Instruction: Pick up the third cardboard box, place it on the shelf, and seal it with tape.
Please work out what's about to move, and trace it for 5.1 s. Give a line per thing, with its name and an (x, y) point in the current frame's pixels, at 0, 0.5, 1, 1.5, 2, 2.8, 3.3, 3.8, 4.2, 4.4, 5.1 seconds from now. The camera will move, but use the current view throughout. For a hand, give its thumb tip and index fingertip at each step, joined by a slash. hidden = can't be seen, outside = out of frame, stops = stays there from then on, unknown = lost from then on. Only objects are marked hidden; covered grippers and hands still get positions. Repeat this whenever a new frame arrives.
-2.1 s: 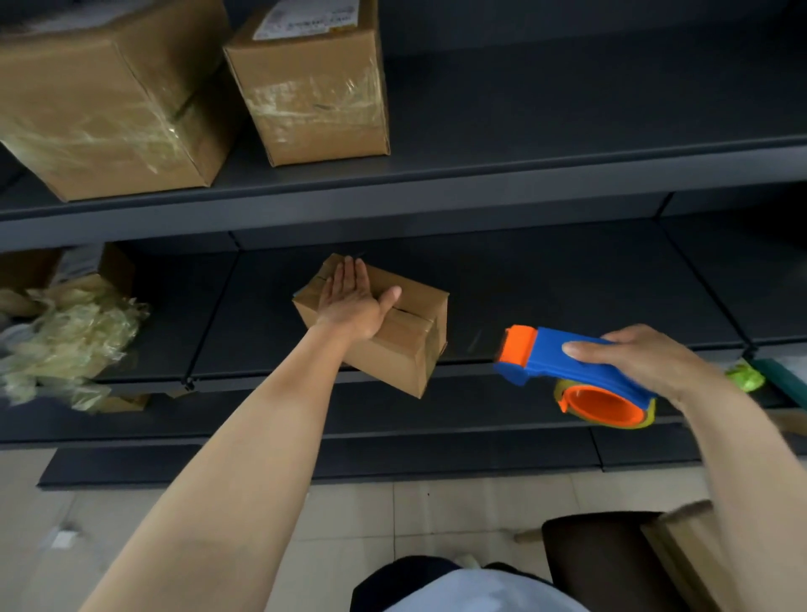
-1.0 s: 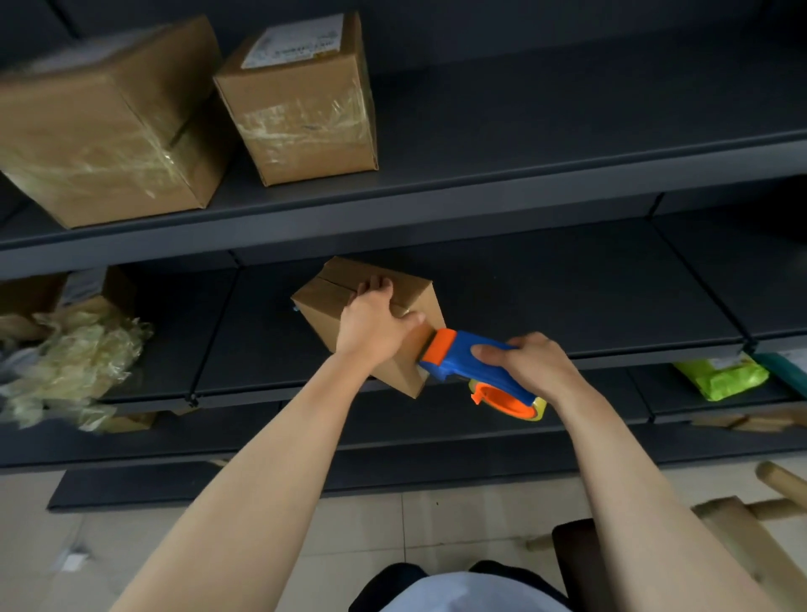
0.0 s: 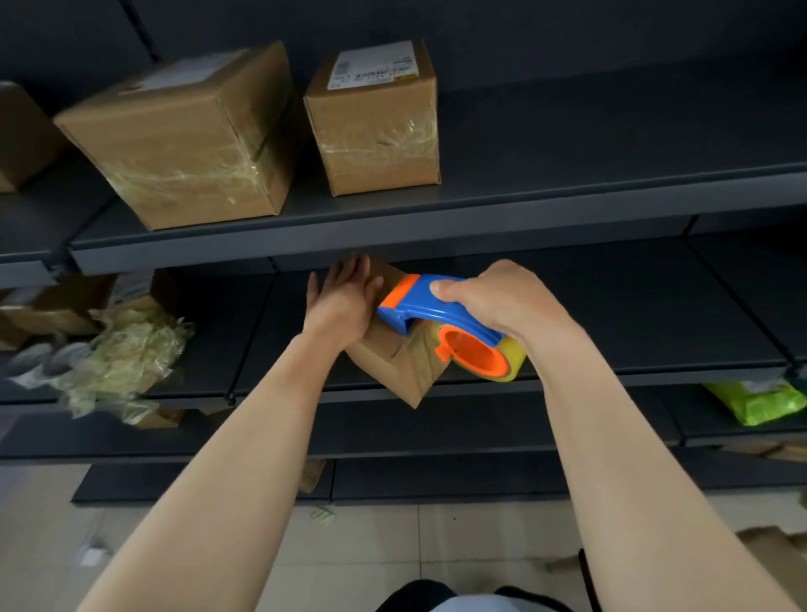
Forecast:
medium cardboard box with white label: (393, 334) (397, 325) (389, 321) (407, 345) (420, 363) (420, 341) (418, 335) (420, 336) (430, 338) (440, 339) (387, 327)
blue and orange tape dispenser: (451, 322) (524, 366) (482, 356) (456, 335) (432, 336) (573, 381) (544, 378) (542, 379) (544, 359) (544, 343) (507, 327)
left hand: (372, 278)/(361, 252) (388, 262)/(380, 242) (430, 305)/(384, 266) (384, 285)/(377, 282) (382, 312)/(380, 322) (382, 290)/(362, 295) (489, 336)/(427, 302) (486, 341)/(434, 298) (475, 311)/(438, 302) (461, 295)/(432, 310) (367, 258)/(346, 274)
right hand: (429, 283)/(466, 300) (501, 329)/(532, 355) (464, 322)/(496, 349) (435, 298)/(473, 321) (411, 307)/(449, 316) (547, 353)/(579, 374) (519, 349)/(554, 364) (518, 345)/(551, 367) (520, 317)/(555, 337) (515, 299)/(550, 318) (484, 284)/(520, 308)

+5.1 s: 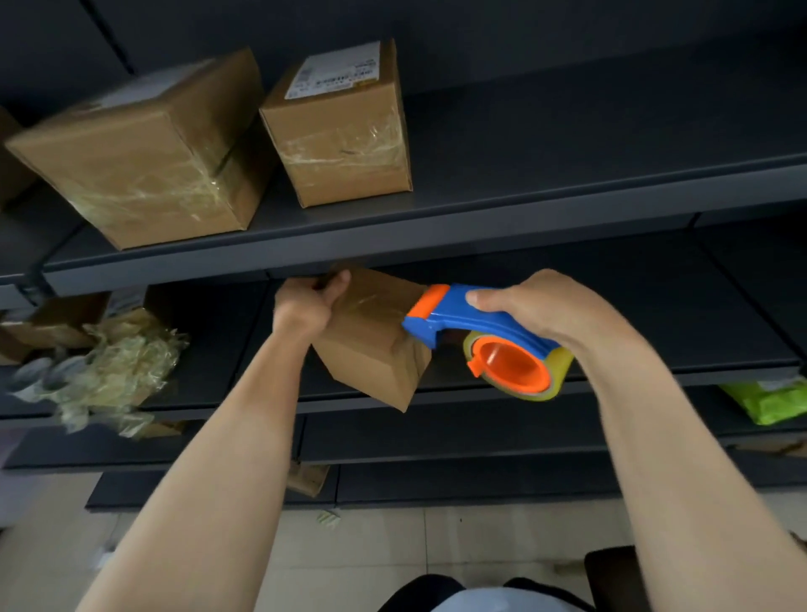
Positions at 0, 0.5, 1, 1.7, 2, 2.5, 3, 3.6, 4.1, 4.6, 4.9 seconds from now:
medium cardboard box with white label: (373, 336) (370, 334) (367, 330) (371, 329) (371, 330) (370, 332) (370, 332) (382, 332) (382, 357) stops
blue and orange tape dispenser: (488, 337) (470, 349) (468, 341) (485, 332) (510, 332) (518, 336) stops
left hand: (349, 267)/(331, 282) (346, 265)/(327, 278) (408, 289)/(359, 260) (409, 295)/(365, 262) (412, 289)/(360, 255) (385, 278)/(361, 260) (402, 281)/(362, 256) (379, 283)/(355, 268) (366, 333)/(317, 336) (340, 318)/(316, 331) (339, 319)/(313, 333)
right hand: (464, 292)/(504, 316) (443, 319)/(480, 331) (440, 312)/(479, 323) (455, 318)/(477, 316) (495, 349)/(509, 339) (399, 298)/(446, 291) (399, 299)/(417, 304) (407, 318)/(463, 324) (381, 334)/(453, 307) (424, 313)/(451, 301) (430, 312)/(446, 328)

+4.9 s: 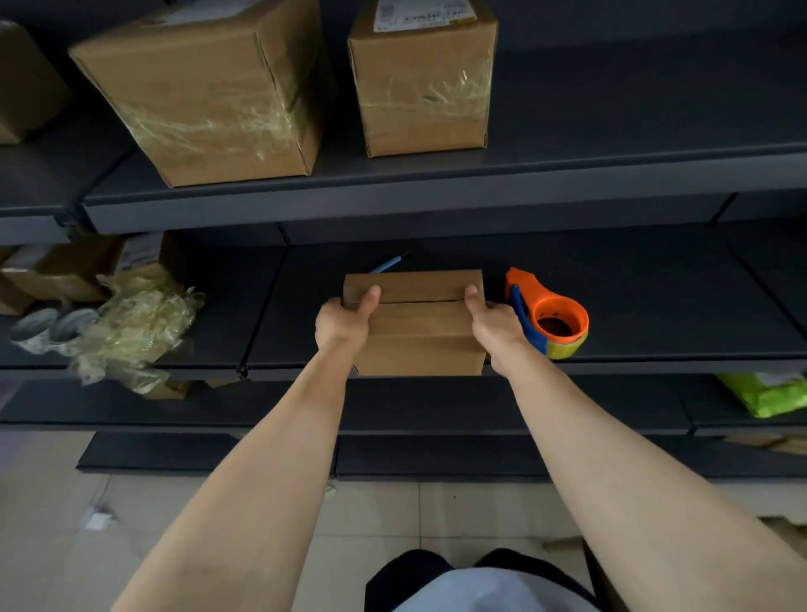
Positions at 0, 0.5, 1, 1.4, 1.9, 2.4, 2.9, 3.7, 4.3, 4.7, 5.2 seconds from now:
medium cardboard box with white label: (416, 322) (416, 323) (417, 324) (418, 324) (425, 323) (426, 325) (405, 332) (419, 383) (486, 595) outside outside
left hand: (374, 285)/(342, 299) (377, 282)/(354, 315) (361, 280)/(348, 309) (374, 286)/(341, 302) (380, 293)/(365, 294) (383, 323)/(371, 302) (419, 416)/(375, 346) (406, 455)/(369, 384) outside/(385, 495) (642, 520)/(466, 275) (705, 79)/(626, 5)
right hand: (469, 283)/(477, 302) (467, 282)/(472, 305) (481, 284)/(473, 308) (481, 282)/(478, 305) (504, 292)/(461, 316) (464, 332)/(478, 317) (431, 381)/(456, 323) (433, 435)/(464, 373) outside/(592, 517) outside (803, 21)/outside

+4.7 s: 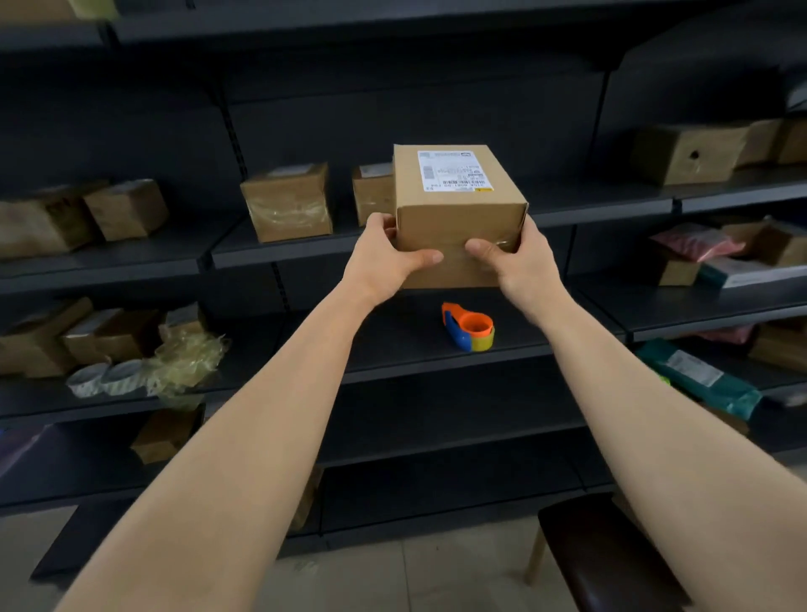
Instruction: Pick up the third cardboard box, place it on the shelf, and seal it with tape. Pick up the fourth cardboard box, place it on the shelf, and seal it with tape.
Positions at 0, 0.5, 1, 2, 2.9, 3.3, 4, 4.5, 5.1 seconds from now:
medium cardboard box with white label: (456, 216) (477, 163) (465, 177) (462, 192) stops
small plain cardboard box: hidden hidden hidden hidden outside outside outside outside (664, 458)
left hand: (443, 254)/(402, 220) (467, 185)/(445, 168) (461, 191)/(440, 182) (503, 225)/(487, 202) (780, 477)/(750, 446) (797, 561)/(762, 530) outside (705, 597)/outside (620, 424)/(602, 439)
right hand: (468, 238)/(489, 208) (487, 171)/(502, 154) (473, 182)/(481, 171) (520, 229)/(574, 207) outside outside outside (745, 606)/outside (686, 453)/(701, 435)

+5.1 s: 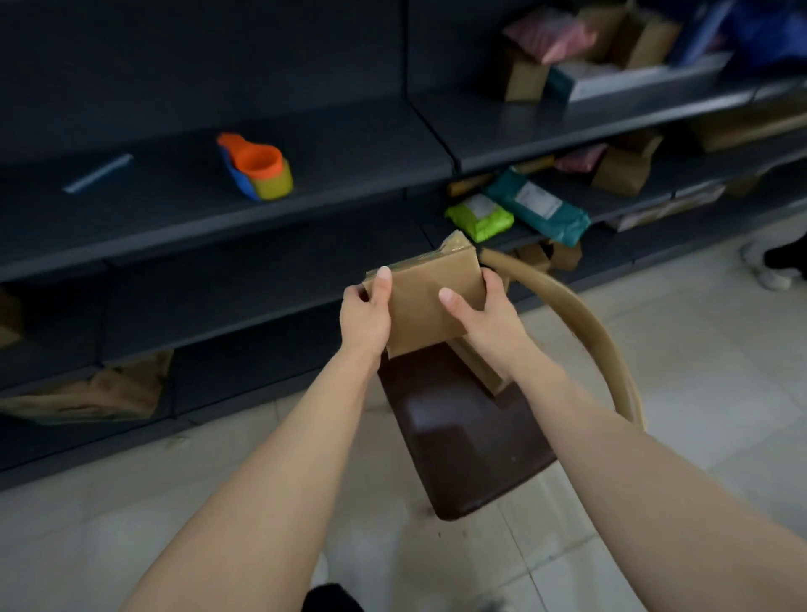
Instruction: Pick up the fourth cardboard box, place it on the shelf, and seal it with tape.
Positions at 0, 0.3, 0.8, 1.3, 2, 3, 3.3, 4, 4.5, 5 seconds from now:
small plain cardboard box: (426, 298) (277, 235) (104, 196) (130, 182) (129, 177) (131, 179) (130, 179) (128, 177) stops
left hand: (382, 266)/(375, 285) (227, 216)/(223, 225) (65, 212)/(51, 202) (86, 187)/(75, 180) (90, 174)/(78, 166) (111, 177)/(142, 158) (114, 179)/(148, 159) (111, 172)/(146, 158) (115, 173)/(149, 160) (131, 159)/(156, 154)
right hand: (444, 289)/(476, 267) (301, 211)/(337, 211) (121, 181)/(166, 177) (138, 160)/(174, 173) (169, 137)/(182, 167) (179, 155)/(187, 168) (169, 148)/(191, 165) (169, 148)/(183, 174) (191, 143)/(209, 156) (241, 158)/(240, 165)

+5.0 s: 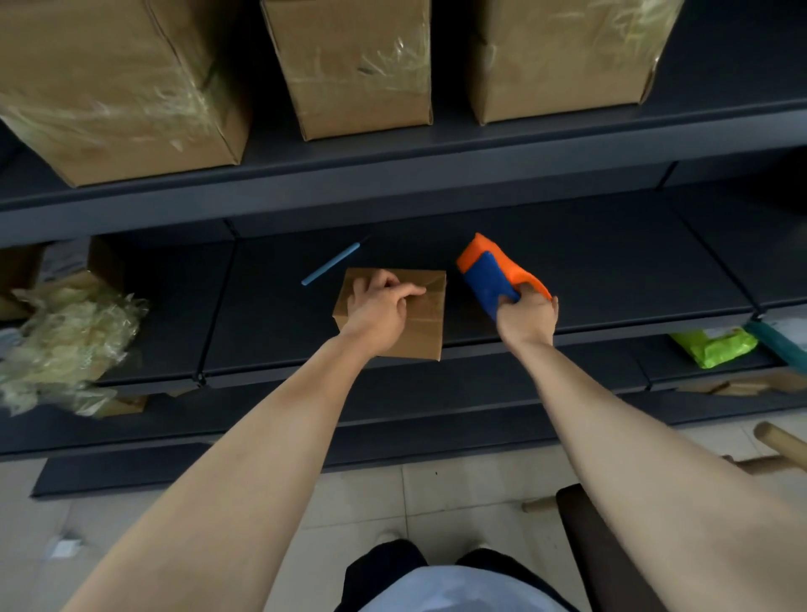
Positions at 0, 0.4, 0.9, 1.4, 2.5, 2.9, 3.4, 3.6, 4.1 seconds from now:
blue and orange tape dispenser: (502, 280) (494, 283) (487, 280) (534, 292) (510, 306) (531, 306) (492, 308) (507, 317) (518, 324)
left hand: (402, 297)/(425, 288) (418, 238)/(427, 251) (428, 259)/(435, 261) (364, 250)/(381, 275) (450, 280)/(430, 286) (456, 290)/(427, 290) (449, 299)/(414, 276) stops
right hand: (509, 297)/(505, 304) (525, 245)/(531, 286) (502, 232)/(511, 276) (523, 252)/(542, 278) (496, 272)/(523, 297) (529, 274)/(551, 300) (473, 280)/(517, 286) (480, 294)/(510, 303) (517, 293)/(539, 329)

